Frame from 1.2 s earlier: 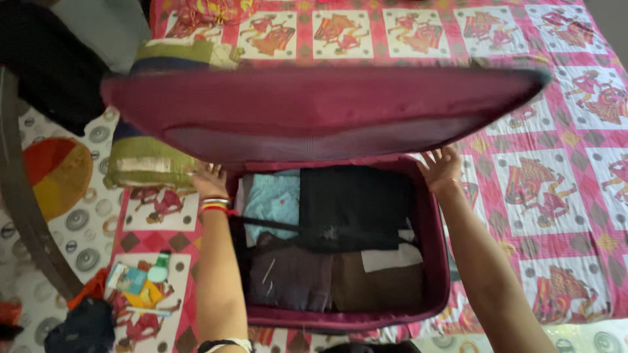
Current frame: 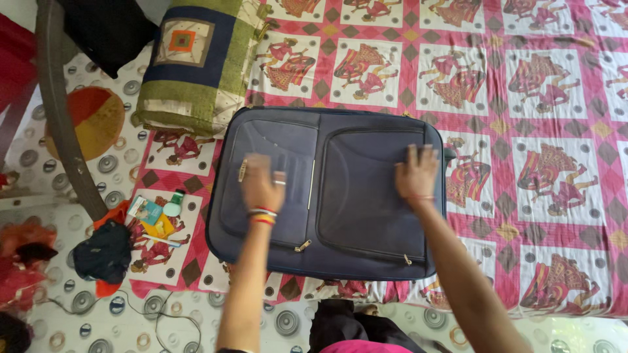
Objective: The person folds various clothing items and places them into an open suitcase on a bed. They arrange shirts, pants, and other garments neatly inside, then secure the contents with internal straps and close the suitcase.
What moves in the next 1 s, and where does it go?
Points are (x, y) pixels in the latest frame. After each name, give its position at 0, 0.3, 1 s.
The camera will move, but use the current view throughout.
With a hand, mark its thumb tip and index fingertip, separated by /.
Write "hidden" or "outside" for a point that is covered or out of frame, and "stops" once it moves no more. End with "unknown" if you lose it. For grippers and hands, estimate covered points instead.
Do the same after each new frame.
left hand: (280, 172)/(265, 158) (330, 180)/(335, 190) (340, 181)/(342, 196)
right hand: (399, 164)/(414, 145) (349, 182)/(342, 194) (350, 182)/(351, 200)

